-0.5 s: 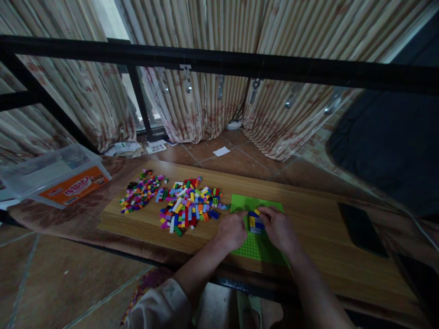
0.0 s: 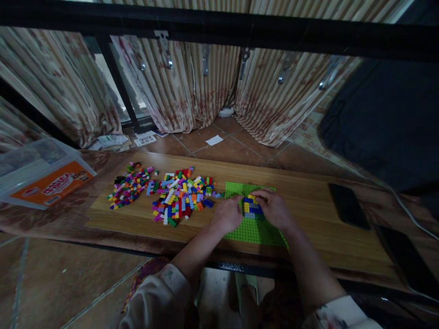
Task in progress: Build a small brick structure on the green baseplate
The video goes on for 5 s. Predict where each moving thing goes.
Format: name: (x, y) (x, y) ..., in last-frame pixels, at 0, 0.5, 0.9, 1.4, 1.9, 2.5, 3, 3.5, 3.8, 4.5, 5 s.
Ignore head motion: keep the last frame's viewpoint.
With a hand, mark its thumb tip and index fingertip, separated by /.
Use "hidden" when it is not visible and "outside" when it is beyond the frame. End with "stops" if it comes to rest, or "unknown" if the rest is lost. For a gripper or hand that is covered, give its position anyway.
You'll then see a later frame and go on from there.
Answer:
long yellow brick: (251, 197) (248, 198) (247, 198) (247, 199) (247, 195) (243, 194) (245, 197) (247, 200) (247, 200) hidden hidden
green brick: hidden hidden hidden hidden hidden hidden hidden hidden (214, 182) (251, 196) (248, 199)
left hand: (238, 207)/(244, 198) (239, 206)/(245, 199) (240, 205)/(245, 199) (240, 208)/(246, 203) (239, 204)/(243, 197) (241, 210)/(243, 203) (214, 182)/(220, 178) (184, 170)/(187, 168) (199, 175)/(200, 172) (236, 204)/(241, 199) (241, 207)/(243, 200)
right hand: (257, 197)/(249, 196) (253, 198)/(247, 197) (251, 197)/(246, 197) (252, 198)/(245, 199) (256, 196)/(250, 194) (246, 192)/(244, 194) (224, 195)/(221, 197) (204, 193)/(206, 189) (215, 186)/(213, 178) (253, 200)/(251, 196) (249, 202)/(247, 198)

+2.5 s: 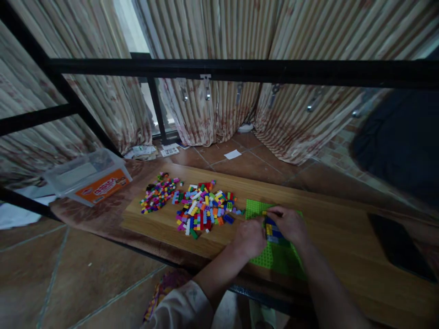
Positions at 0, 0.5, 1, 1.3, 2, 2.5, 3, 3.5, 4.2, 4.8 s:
green brick: hidden hidden hidden (237, 198) (275, 217) (271, 219) stops
left hand: (263, 230)/(265, 223) (238, 199)/(244, 195) (212, 184)/(214, 183) (224, 190)/(225, 187) (258, 223)/(263, 218) (263, 226)/(265, 220) (264, 228)/(266, 224) (264, 233)/(265, 229) (255, 222)/(257, 217) (201, 181)/(203, 178)
right hand: (269, 212)/(266, 213) (245, 211)/(242, 213) (225, 208)/(227, 203) (238, 202)/(235, 194) (276, 221)/(274, 217) (272, 223)/(270, 218) (271, 216)/(267, 217) (269, 216)/(266, 219) (297, 207)/(289, 207) (254, 216)/(249, 213)

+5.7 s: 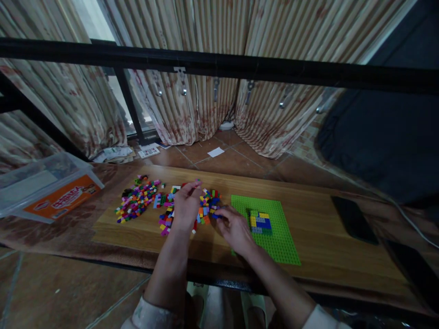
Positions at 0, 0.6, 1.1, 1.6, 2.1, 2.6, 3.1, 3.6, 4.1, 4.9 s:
blue brick: (215, 216) (233, 210) (217, 224) (214, 221) stops
orange brick: hidden hidden hidden hidden hidden (192, 187) (213, 206) (223, 218) (216, 226) (216, 226)
right hand: (219, 220)/(212, 215) (234, 205)/(232, 207) (220, 219)/(218, 222) (215, 209)/(212, 209) (198, 187)/(193, 182) (198, 191)/(187, 179) (214, 211)/(215, 192) (223, 222)/(217, 209) (222, 219)/(217, 211) (225, 204)/(221, 198)

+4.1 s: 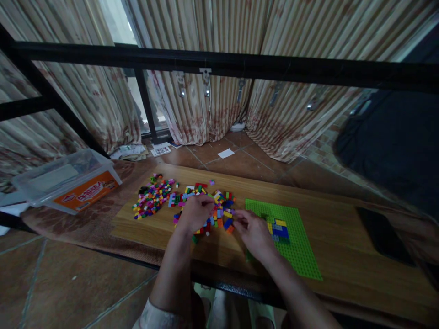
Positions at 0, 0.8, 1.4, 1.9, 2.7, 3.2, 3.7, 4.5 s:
red brick: hidden (231, 195) (227, 196) (225, 204) (244, 199) (245, 198) (242, 201) (242, 203)
left hand: (214, 206)/(218, 207) (210, 215)/(218, 216) (206, 201)/(209, 207) (227, 201)/(225, 205) (243, 202)/(240, 200) (243, 199)/(239, 199) (243, 198)/(239, 202) (241, 195)/(244, 212)
right hand: (236, 223)/(231, 214) (240, 207)/(235, 200) (229, 198)/(223, 191) (224, 212)/(224, 192) (242, 204)/(239, 198) (242, 202)/(239, 198) (238, 206)/(237, 196) (246, 203)/(237, 196)

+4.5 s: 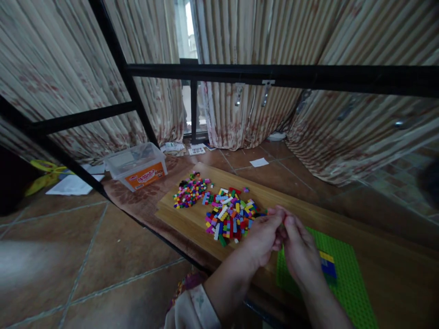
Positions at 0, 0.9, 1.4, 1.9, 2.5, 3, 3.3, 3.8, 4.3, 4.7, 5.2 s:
red brick: (284, 218) (294, 221) (295, 223) (292, 220) (287, 216) (292, 221) (302, 216) (274, 231) (259, 237) (259, 237) hidden
small lime green brick: hidden (295, 231) (296, 231) (290, 227) (284, 222) (289, 231) (282, 228) (234, 207) hidden hidden hidden
left hand: (285, 209)/(284, 228) (296, 216)/(292, 232) unknown
right hand: (288, 219)/(276, 209) (299, 218)/(285, 217) (301, 216)/(284, 216) (293, 214)/(272, 206) (292, 214)/(273, 210) (296, 216)/(278, 218) (308, 213)/(290, 213) (269, 230)/(263, 226) (264, 230)/(258, 222) (264, 224)/(260, 219) (251, 212)/(253, 206)

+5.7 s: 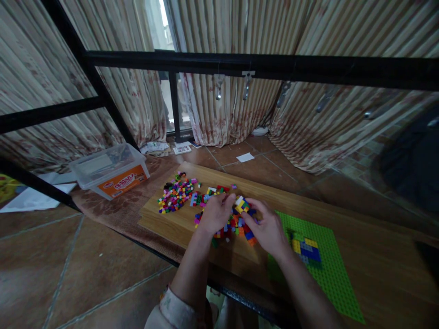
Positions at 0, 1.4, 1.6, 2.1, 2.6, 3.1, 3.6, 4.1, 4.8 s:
short yellow brick: (241, 207) (242, 215) (243, 217) (246, 214) (250, 216) hidden hidden hidden (262, 207)
left hand: (235, 197)/(235, 208) (242, 210)/(238, 215) (244, 211)/(239, 215) (233, 210)/(235, 213) (249, 206)/(247, 214) (249, 209)/(251, 216) (255, 212)/(256, 219) (259, 212)/(261, 216) (263, 210)/(259, 204)
right hand: (245, 213)/(244, 201) (245, 207)/(241, 212) (244, 208)/(240, 213) (247, 213)/(244, 206) (251, 207)/(247, 207) (257, 205)/(250, 208) (264, 207)/(254, 211) (268, 207)/(258, 208) (268, 205)/(264, 198)

